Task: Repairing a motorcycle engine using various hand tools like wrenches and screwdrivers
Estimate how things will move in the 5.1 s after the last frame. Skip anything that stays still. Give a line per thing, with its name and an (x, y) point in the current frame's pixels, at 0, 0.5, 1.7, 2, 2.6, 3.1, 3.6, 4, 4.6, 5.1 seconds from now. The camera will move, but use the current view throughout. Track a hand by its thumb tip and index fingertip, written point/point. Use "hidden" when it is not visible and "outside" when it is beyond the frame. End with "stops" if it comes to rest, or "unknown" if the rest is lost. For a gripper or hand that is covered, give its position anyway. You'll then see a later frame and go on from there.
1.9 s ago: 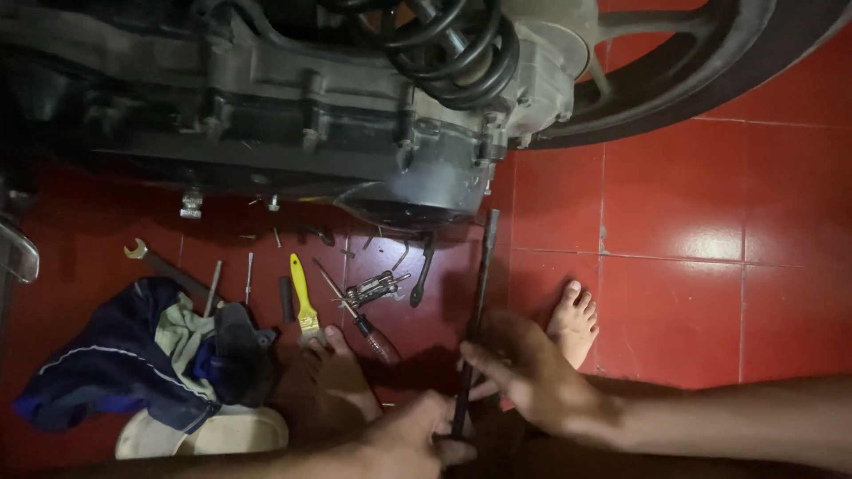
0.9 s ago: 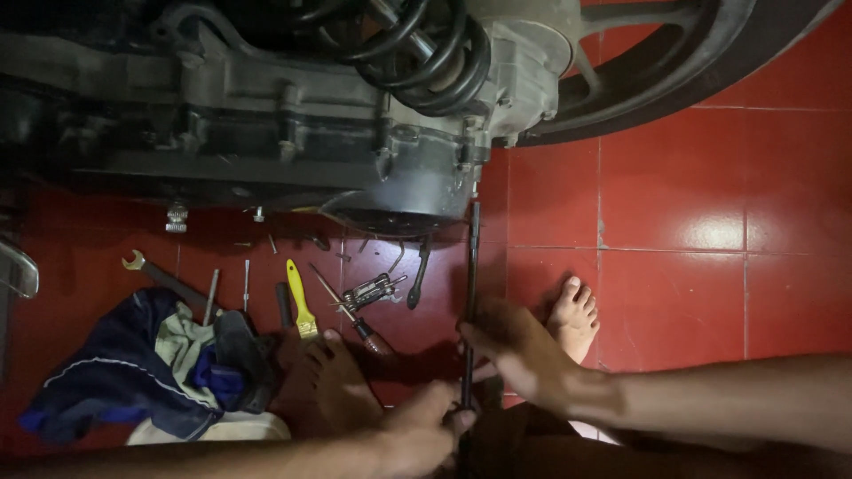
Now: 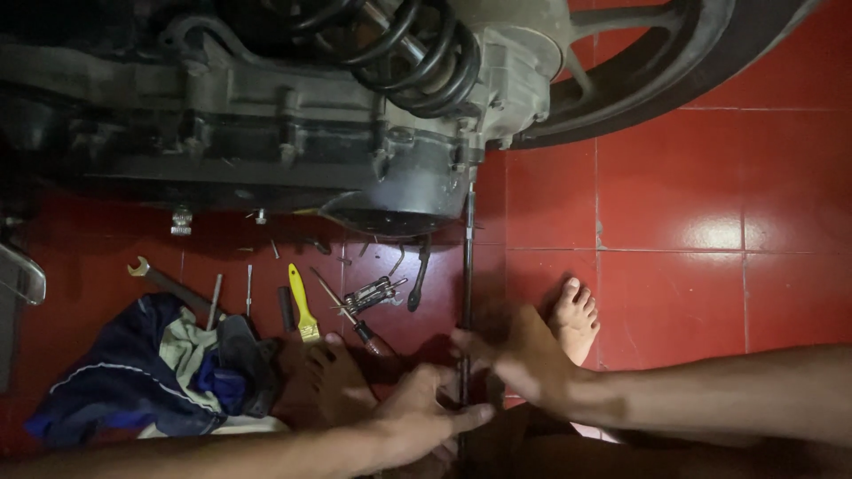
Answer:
long black T-handle socket wrench: (466, 326) (470, 324) (468, 323) (468, 322) (473, 323) (479, 321) (479, 318) (478, 315) (481, 312) (483, 309)
left hand: (481, 416)/(471, 410) (463, 422)/(475, 413) (466, 421)/(463, 394) (495, 422)/(490, 413) (478, 424)/(477, 412) (478, 417)/(483, 401) (482, 431)/(515, 391) (485, 422)/(489, 408) (492, 419)/(488, 417) (498, 421)/(487, 415)
right hand: (459, 342)/(458, 344) (461, 331)/(457, 330) (472, 338)/(459, 336) (466, 345)/(472, 341) (463, 343)/(478, 344) (464, 346)/(471, 334) (487, 336)/(469, 317) (464, 336)/(468, 325) (476, 341)/(482, 333) (480, 336)/(475, 318)

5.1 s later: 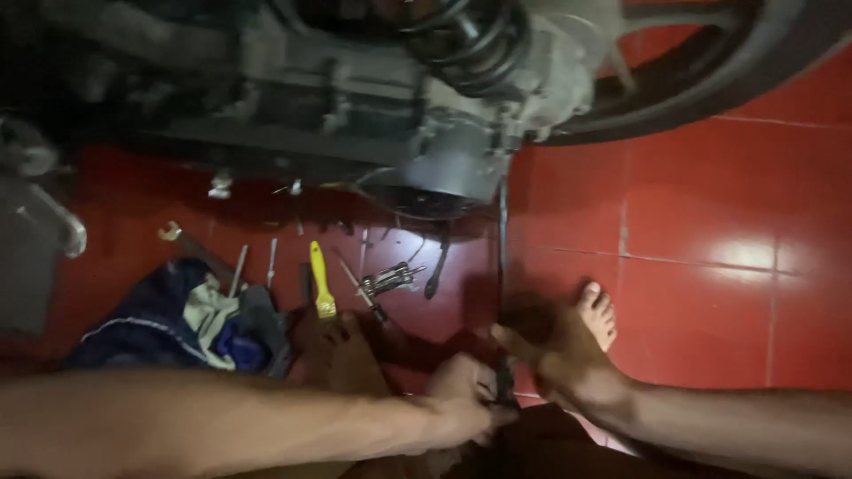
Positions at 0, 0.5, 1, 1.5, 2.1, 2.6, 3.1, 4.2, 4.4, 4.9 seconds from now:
long black T-handle socket wrench: (503, 306) (501, 307) (504, 308) (505, 311) (503, 310) (446, 356) (345, 359) (310, 348) (303, 348) (290, 351)
left hand: (509, 419)/(498, 412) (489, 413)/(499, 394) (497, 412)/(521, 393) (520, 408)/(509, 401) (494, 409)/(502, 404) (442, 477)/(455, 463) (344, 475)/(356, 464) (315, 448)/(297, 432) (309, 434)/(302, 435) (290, 449)/(294, 449)
right hand: (500, 331)/(496, 314) (506, 328)/(492, 330) (517, 328)/(499, 319) (513, 326)/(494, 310) (501, 320)/(492, 308) (444, 380)/(447, 352) (344, 359)/(369, 311) (300, 352)/(294, 324) (294, 344)/(286, 330) (293, 352)/(283, 345)

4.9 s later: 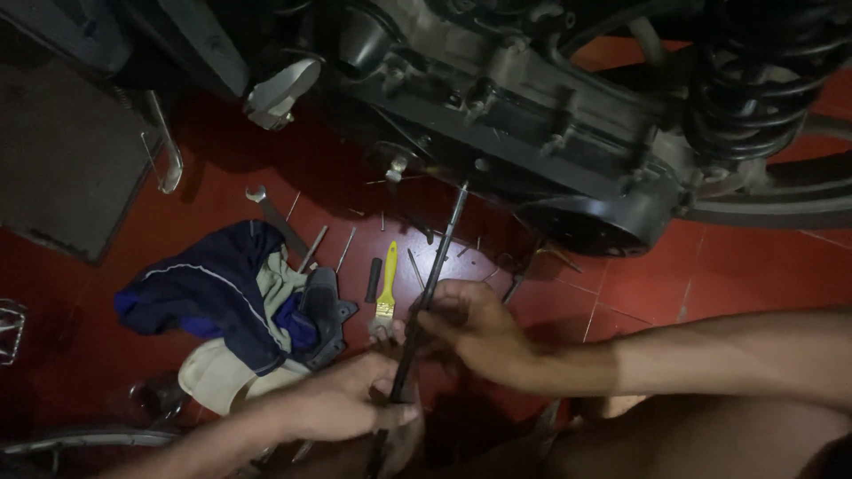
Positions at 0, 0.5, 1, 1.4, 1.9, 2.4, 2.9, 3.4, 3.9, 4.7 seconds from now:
left hand: (404, 418)/(406, 418) (421, 426)/(381, 411) (404, 443)/(421, 426) (425, 443)/(434, 437) (433, 445)/(403, 447) (408, 442)/(394, 440) (404, 437)/(421, 423) (401, 424)/(432, 412) (415, 440)/(433, 429) (418, 433)/(413, 425)
right hand: (423, 325)/(415, 315) (412, 341)/(421, 313) (421, 333)/(427, 302) (437, 335)/(430, 295) (429, 336)/(424, 320) (419, 360)/(421, 336) (425, 348)/(416, 307) (439, 352)/(449, 303) (429, 348)/(409, 306) (430, 323)/(443, 308)

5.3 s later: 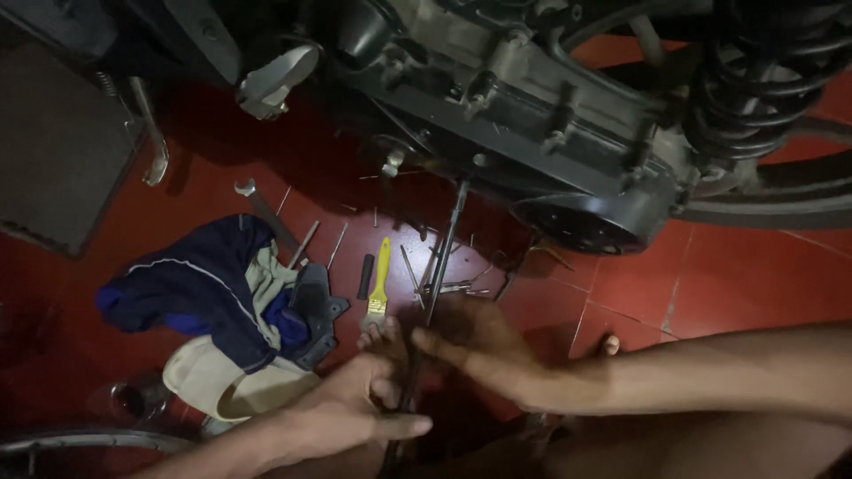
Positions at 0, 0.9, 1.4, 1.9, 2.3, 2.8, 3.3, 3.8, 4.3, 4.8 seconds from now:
long black T-handle socket wrench: (426, 322) (422, 326) (442, 367) (508, 353) (559, 355) (554, 326) (535, 320) (546, 321) (546, 314) (545, 314)
left hand: (420, 429)/(395, 411) (389, 429)/(401, 416) (402, 478)/(420, 448) (478, 377)/(478, 380) (501, 262)/(504, 262) (534, 255)/(539, 234) (549, 248)/(556, 234) (561, 245)/(565, 234) (568, 238)/(570, 230) (564, 235)/(564, 230)
right hand: (419, 345)/(410, 313) (421, 337)/(424, 314) (433, 362)/(432, 376) (501, 355)/(498, 387) (550, 353)/(553, 387) (551, 335)/(551, 353) (527, 323)/(519, 349) (538, 330)/(534, 351) (540, 313)/(543, 347) (530, 322)/(536, 351)

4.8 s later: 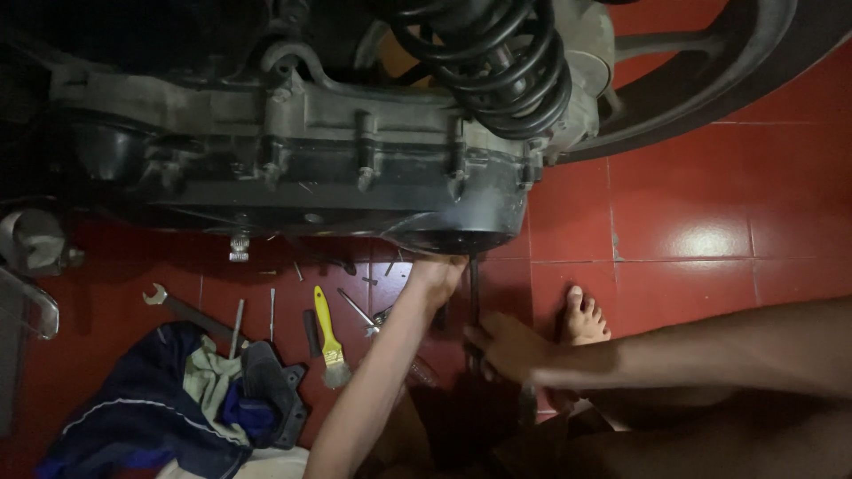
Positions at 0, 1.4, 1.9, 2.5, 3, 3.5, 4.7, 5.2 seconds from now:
long black T-handle socket wrench: (474, 315) (467, 309) (463, 322) (460, 344) (464, 347) (465, 337) (462, 356) (457, 346)
left hand: (465, 230)/(466, 223) (463, 235)/(461, 235) (466, 273)/(456, 284) (461, 295)/(465, 303) (465, 290)/(475, 294) (469, 285)/(474, 294) (459, 370)/(471, 368) (459, 362)/(467, 356)
right hand: (462, 330)/(479, 355) (458, 314)/(467, 332) (457, 329)/(464, 356) (464, 391)/(474, 387) (463, 373)/(468, 351) (467, 395)/(478, 382) (467, 416)/(461, 407) (456, 421)/(462, 405)

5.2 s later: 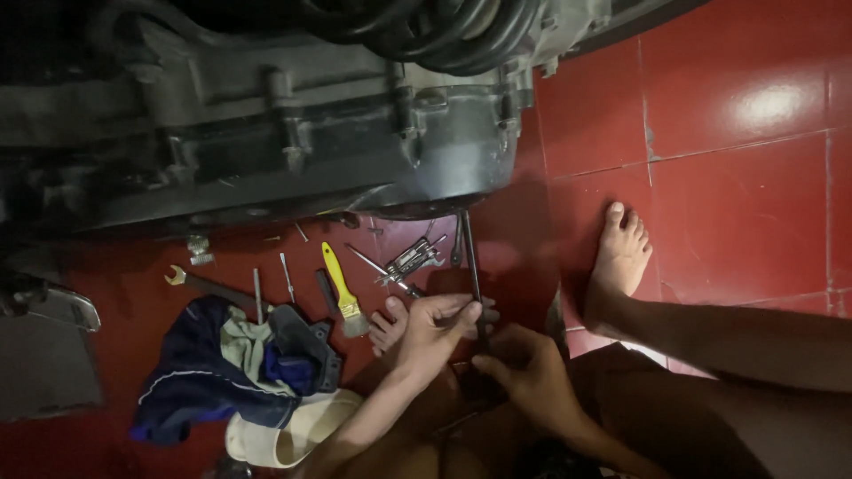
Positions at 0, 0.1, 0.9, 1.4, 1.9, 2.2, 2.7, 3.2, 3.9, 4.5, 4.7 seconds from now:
long black T-handle socket wrench: (475, 293) (475, 293) (474, 290) (476, 290) (493, 268) (492, 271) (478, 277) (477, 271) (483, 270) (490, 269) (491, 265)
left hand: (477, 311)/(487, 302) (478, 310)/(492, 300) (480, 307)/(484, 298) (481, 302)/(490, 300) (516, 274)/(485, 302) (496, 253)/(497, 253) (482, 237)/(485, 227) (489, 225)/(483, 207) (505, 210)/(496, 193) (505, 213)/(497, 200) (507, 210)/(492, 188)
right hand: (481, 368)/(487, 351) (484, 365)/(489, 350) (475, 356)/(485, 344) (489, 356)/(480, 339) (482, 301)/(501, 300) (478, 306)/(497, 326) (483, 343)/(479, 294) (469, 280)/(477, 287) (471, 264)/(476, 264) (476, 273)/(486, 268) (479, 278)/(491, 268)

